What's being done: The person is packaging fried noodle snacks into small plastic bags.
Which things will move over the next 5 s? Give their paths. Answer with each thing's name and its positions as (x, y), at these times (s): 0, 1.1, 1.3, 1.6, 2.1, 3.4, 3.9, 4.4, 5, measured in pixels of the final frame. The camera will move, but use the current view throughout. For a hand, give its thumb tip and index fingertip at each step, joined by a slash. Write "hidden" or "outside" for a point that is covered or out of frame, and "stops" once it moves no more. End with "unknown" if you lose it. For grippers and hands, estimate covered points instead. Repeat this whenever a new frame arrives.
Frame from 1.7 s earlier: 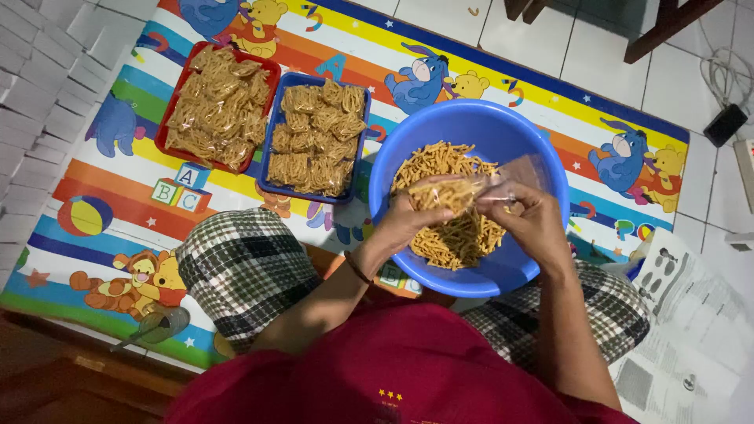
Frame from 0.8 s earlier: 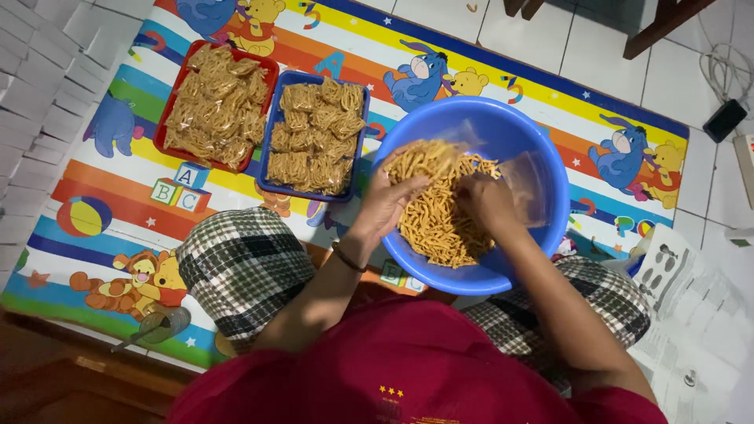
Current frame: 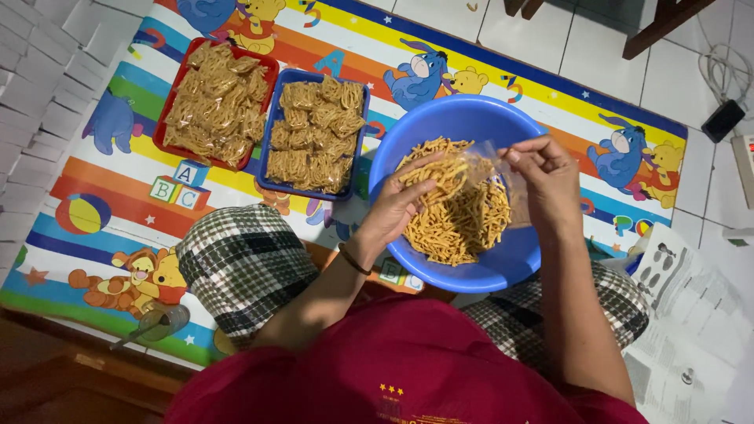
small clear plastic bag of fried noodles: (448, 174) (451, 182) (449, 178) (444, 185) (403, 150) (441, 168) (450, 180) (446, 178) (436, 182)
fried noodle stick: hidden hidden hidden hidden hidden (501, 150) (476, 163) (464, 169) hidden
left hand: (434, 182)/(435, 153) (442, 180)/(444, 152) (432, 174)/(440, 138) (423, 166)/(448, 153) (377, 143)/(392, 131) (432, 181)/(428, 146) (441, 185)/(444, 158) (447, 192)/(445, 155) (449, 194)/(449, 164)
right hand: (510, 154)/(517, 147) (522, 146)/(495, 173) (483, 168)/(478, 169) (487, 191)/(482, 185) (497, 181)/(490, 171) (525, 153)/(544, 127) (493, 157)/(507, 132) (480, 166)/(493, 142) (457, 170)/(474, 144)

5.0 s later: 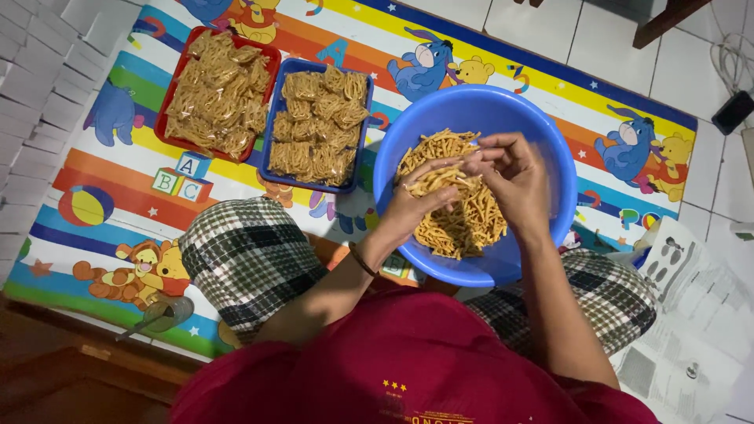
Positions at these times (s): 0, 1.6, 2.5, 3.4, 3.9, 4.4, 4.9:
small clear plastic bag of fried noodles: (443, 179) (428, 155) (434, 156) (453, 185) (448, 193) (445, 194) (436, 169)
fried noodle stick: hidden hidden hidden (498, 146) (463, 170) hidden hidden
left hand: (456, 191)/(456, 161) (437, 180)/(429, 153) (403, 121)/(443, 139) (448, 217)/(444, 177) (451, 221)/(452, 192) (457, 219)/(455, 196) (447, 203)/(447, 166)

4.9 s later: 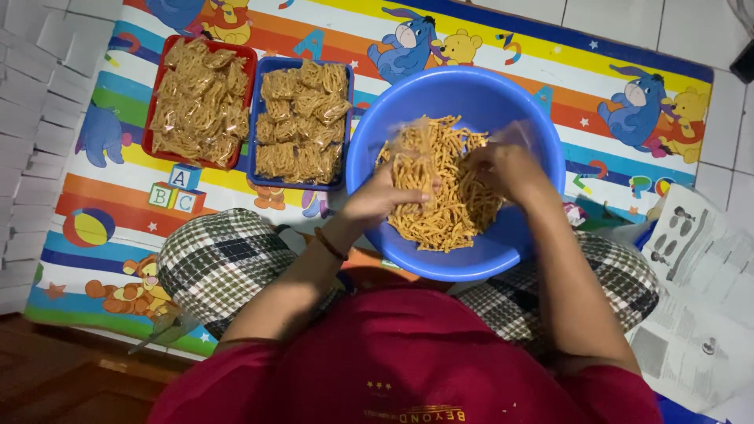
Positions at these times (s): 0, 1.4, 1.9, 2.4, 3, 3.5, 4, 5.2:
small clear plastic bag of fried noodles: (412, 165) (439, 182) (442, 194) (438, 201) (438, 206) (432, 201) (405, 156) (437, 189)
fried noodle stick: hidden (507, 123) (451, 166) (434, 185) hidden hidden hidden hidden
left hand: (427, 199)/(425, 160) (440, 213)/(440, 176) (444, 226)/(450, 191) (444, 228)/(449, 202) (427, 179)/(457, 167) (418, 156)/(454, 176) (416, 176)/(416, 162) (438, 213)/(442, 191)
right hand: (480, 175)/(471, 165) (503, 126)/(513, 114) (467, 153)/(477, 133) (445, 176)/(452, 166) (446, 179)/(447, 167) (454, 159)/(453, 181) (476, 155)/(476, 154) (466, 166)/(467, 147)

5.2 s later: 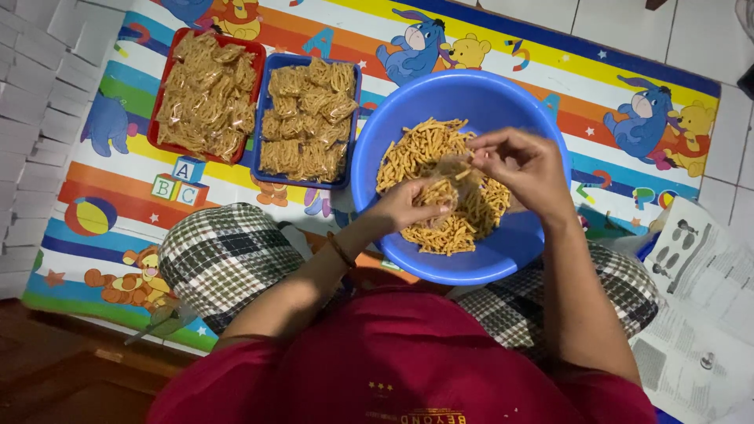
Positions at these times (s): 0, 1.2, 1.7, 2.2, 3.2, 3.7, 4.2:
small clear plastic bag of fried noodles: (443, 188) (435, 189) (424, 158) (428, 162) (439, 188) (438, 194) (434, 195)
fried noodle stick: hidden hidden hidden hidden (505, 138) (475, 163) (454, 165)
left hand: (443, 213)/(447, 191) (441, 206)/(439, 186) (428, 182)/(426, 151) (430, 184)/(427, 151) (412, 160)/(443, 164) (409, 161)/(446, 167) (412, 158)/(452, 165)
right hand: (474, 167)/(476, 147) (469, 184)/(464, 182) (483, 193)/(497, 183) (489, 181)/(486, 173) (503, 147)/(501, 116) (478, 165)/(470, 147) (471, 167)/(475, 152)

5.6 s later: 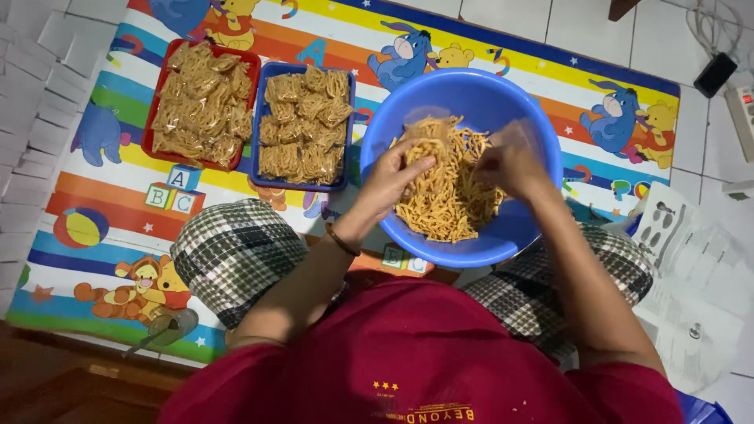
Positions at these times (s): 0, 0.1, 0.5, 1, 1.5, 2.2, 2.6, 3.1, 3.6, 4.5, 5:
small clear plastic bag of fried noodles: (428, 151) (425, 148) (433, 163) (431, 153) (397, 135) (400, 135) (434, 161) (441, 173) (442, 174) (443, 184) (446, 180)
fried noodle stick: hidden hidden hidden hidden hidden hidden (489, 122) (472, 136) (496, 117) hidden hidden
left hand: (427, 163)/(426, 143) (427, 163)/(425, 145) (438, 190)/(436, 157) (435, 182)/(425, 148) (416, 152)/(404, 124) (419, 154)/(406, 125) (436, 180)/(430, 146) (444, 199)/(442, 163) (447, 201)/(449, 172) stops
right hand: (477, 173)/(482, 165) (468, 192)/(471, 182) (492, 156)/(493, 151) (502, 118)/(514, 109) (456, 189)/(455, 182) (449, 192)/(450, 186) (527, 123)/(520, 110) (494, 136)/(487, 125) (539, 123)/(531, 109) (444, 156)/(446, 138) (467, 143)/(456, 131)

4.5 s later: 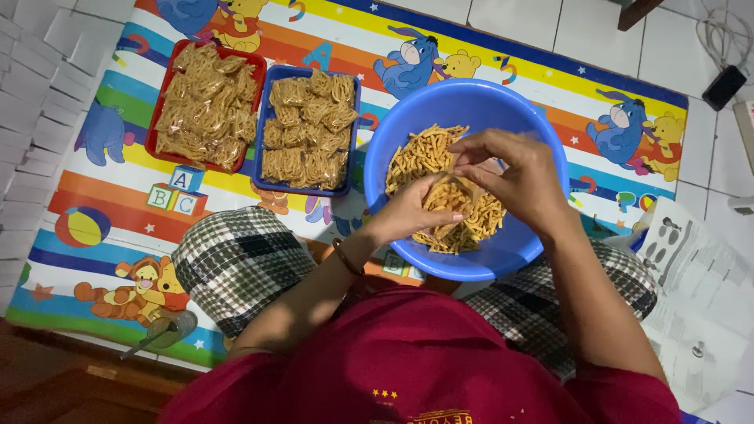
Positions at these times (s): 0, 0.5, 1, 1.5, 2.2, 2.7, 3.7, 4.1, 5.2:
small clear plastic bag of fried noodles: (449, 197) (452, 193) (444, 197) (423, 175) (420, 177) (430, 179) (439, 204) (437, 209) (428, 288)
left hand: (456, 221)/(458, 185) (453, 220)/(454, 183) (452, 214)/(455, 187) (421, 158)/(426, 154) (392, 145)/(420, 148) (406, 151)/(433, 154) (441, 175)/(454, 167) (439, 178)/(451, 171) (443, 305)/(444, 268)
right hand: (452, 172)/(455, 154) (476, 160)/(465, 147) (467, 183)/(446, 153) (506, 152)/(499, 137) (465, 195)/(469, 187) (498, 162)/(491, 136) (458, 181)/(457, 169) (449, 185)/(451, 180) (450, 287)/(452, 285)

